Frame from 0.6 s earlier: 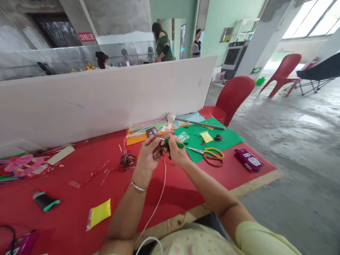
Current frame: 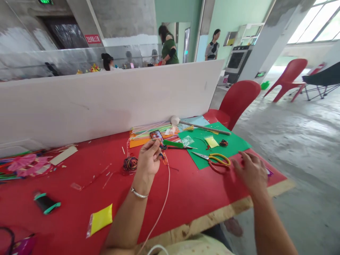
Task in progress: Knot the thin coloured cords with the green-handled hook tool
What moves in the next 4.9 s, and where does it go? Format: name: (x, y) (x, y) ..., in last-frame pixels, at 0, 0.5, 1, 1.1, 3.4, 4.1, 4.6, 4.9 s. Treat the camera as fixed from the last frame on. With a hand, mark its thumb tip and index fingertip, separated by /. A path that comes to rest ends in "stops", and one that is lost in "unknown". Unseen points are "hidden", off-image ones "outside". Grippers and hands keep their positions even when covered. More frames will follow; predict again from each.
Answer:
green-handled hook tool: (173, 145) (176, 145) (176, 145) (176, 145) (173, 144) (171, 142) (163, 137) (164, 137)
knotted piece of thin coloured cords: (161, 152) (166, 152) (167, 152) (166, 151) (164, 150) (163, 149) (156, 144) (158, 143)
small dark bundle of cords: (224, 143) (224, 143) (224, 143) (224, 142) (235, 150) (230, 148) stops
left hand: (160, 141)/(157, 141) (164, 142)/(160, 142) (166, 142)/(161, 142) (165, 141)/(161, 142) (164, 140)/(159, 141) (160, 139)/(156, 140) (155, 137)/(151, 139) (156, 135)/(152, 136)
right hand: (224, 157)/(226, 150) (249, 165)/(253, 160) (227, 146)/(229, 139) (224, 145)/(225, 140) (233, 150)/(233, 148) (195, 147)/(194, 142) (163, 128)/(161, 142) (163, 129)/(159, 145)

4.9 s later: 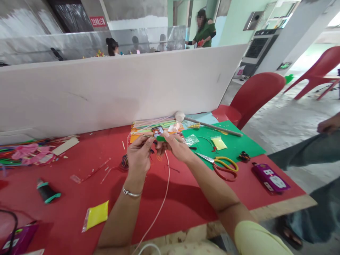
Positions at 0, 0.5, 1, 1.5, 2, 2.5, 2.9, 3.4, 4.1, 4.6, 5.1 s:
green-handled hook tool: (165, 140) (163, 145) (169, 141) (170, 141) (168, 144) (171, 145) (172, 146) (173, 147) (171, 144) stops
knotted piece of thin coloured cords: (158, 147) (153, 148) (153, 149) (155, 150) (154, 149) (151, 151) (152, 152) (155, 155) (157, 150) stops
left hand: (155, 138)/(151, 137) (153, 138)/(147, 136) (152, 143)/(148, 139) (153, 142)/(150, 137) (154, 143)/(150, 141) (149, 146)/(148, 141) (149, 147)/(150, 142) (151, 151)/(153, 146) (154, 142)/(151, 144) (159, 144)/(154, 137) (159, 144)/(154, 135)
right hand: (164, 131)/(159, 148) (161, 145)/(156, 150) (171, 141)/(160, 145) (174, 141)/(161, 145) (168, 151)/(159, 150) (172, 153)/(160, 149) (170, 149)/(161, 150) (174, 144)/(166, 151) (168, 147)/(162, 152) (164, 140)/(161, 151) (165, 142)/(161, 150)

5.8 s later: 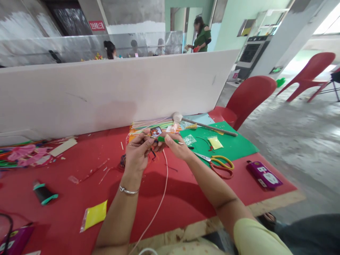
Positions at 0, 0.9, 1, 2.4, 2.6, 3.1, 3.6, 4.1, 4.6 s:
green-handled hook tool: (165, 140) (165, 142) (166, 142) (172, 142) (172, 142) (168, 142) (166, 141) (167, 141) (169, 139)
left hand: (156, 139)/(151, 132) (153, 139)/(149, 134) (152, 140)/(149, 134) (148, 143)/(147, 138) (148, 143)/(148, 137) (155, 144)/(153, 138) (153, 139)/(151, 138) (156, 139)/(155, 140) (157, 140)/(156, 132)
right hand: (165, 136)/(159, 146) (162, 147)/(155, 146) (164, 147)/(156, 146) (165, 144)/(160, 146) (166, 144)/(161, 147) (168, 137)/(161, 149) (159, 149)/(158, 145) (160, 138)/(159, 145) (162, 135)/(162, 146)

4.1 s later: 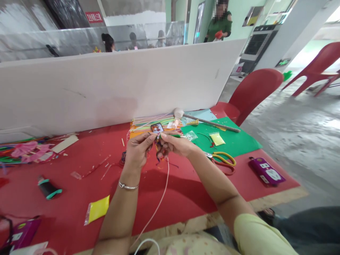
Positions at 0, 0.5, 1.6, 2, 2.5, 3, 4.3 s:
green-handled hook tool: (168, 137) (170, 136) (170, 132) (172, 134) (171, 136) (177, 136) (171, 145)
knotted piece of thin coloured cords: (159, 147) (158, 141) (159, 142) (160, 143) (160, 143) (159, 140) (154, 139)
left hand: (156, 136)/(155, 137) (157, 137)/(156, 128) (156, 139)/(155, 131) (156, 141)/(157, 133) (155, 141)/(156, 134) (152, 140)/(155, 137) (146, 134)/(149, 136)
right hand: (161, 135)/(160, 142) (162, 131)/(162, 143) (169, 124)/(167, 138) (168, 129)/(168, 140) (167, 131)/(166, 141) (165, 134)/(166, 144) (160, 143)/(158, 143)

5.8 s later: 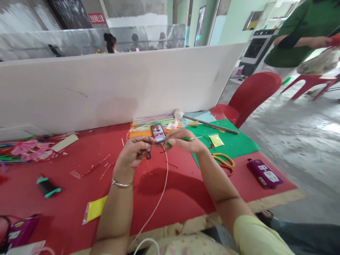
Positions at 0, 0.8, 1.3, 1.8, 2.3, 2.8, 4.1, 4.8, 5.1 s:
green-handled hook tool: (176, 141) (166, 138) (167, 139) (169, 140) (168, 138) (169, 138) (171, 142) (166, 139) (167, 139)
knotted piece of thin coloured cords: (152, 147) (156, 144) (156, 140) (156, 140) (156, 140) (155, 141) (154, 147) (155, 142) (155, 140)
left hand: (151, 146)/(154, 141) (155, 140)/(153, 133) (152, 135)/(150, 129) (154, 137)/(152, 132) (153, 138)/(152, 133) (152, 140)/(149, 135) (149, 142)/(147, 140) (155, 138)/(151, 136) (154, 137)/(150, 131)
right hand: (168, 141)/(165, 149) (164, 132)/(158, 144) (161, 133)/(157, 143) (163, 137)/(158, 143) (166, 135)/(157, 144) (166, 139)/(157, 143) (165, 147)/(158, 141) (161, 135)/(155, 142) (161, 135)/(158, 145)

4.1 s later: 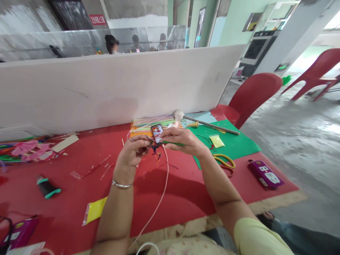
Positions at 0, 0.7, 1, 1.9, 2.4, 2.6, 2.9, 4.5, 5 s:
green-handled hook tool: (172, 143) (167, 139) (167, 140) (168, 140) (171, 139) (172, 139) (172, 139) (168, 142) (169, 137)
knotted piece of thin coloured cords: (155, 147) (156, 143) (155, 140) (157, 140) (155, 145) (155, 145) (152, 147) (157, 142) (158, 142)
left hand: (150, 143)/(148, 140) (156, 138)/(151, 136) (155, 138)/(151, 132) (155, 137)/(150, 133) (151, 140)/(148, 137) stops
right hand: (166, 148)/(159, 142) (162, 135)/(155, 143) (162, 136)/(159, 146) (164, 140)/(158, 142) (169, 142)/(158, 139) (169, 144)/(159, 139) (166, 145)/(159, 138) (160, 137)/(157, 142) (165, 130)/(159, 139)

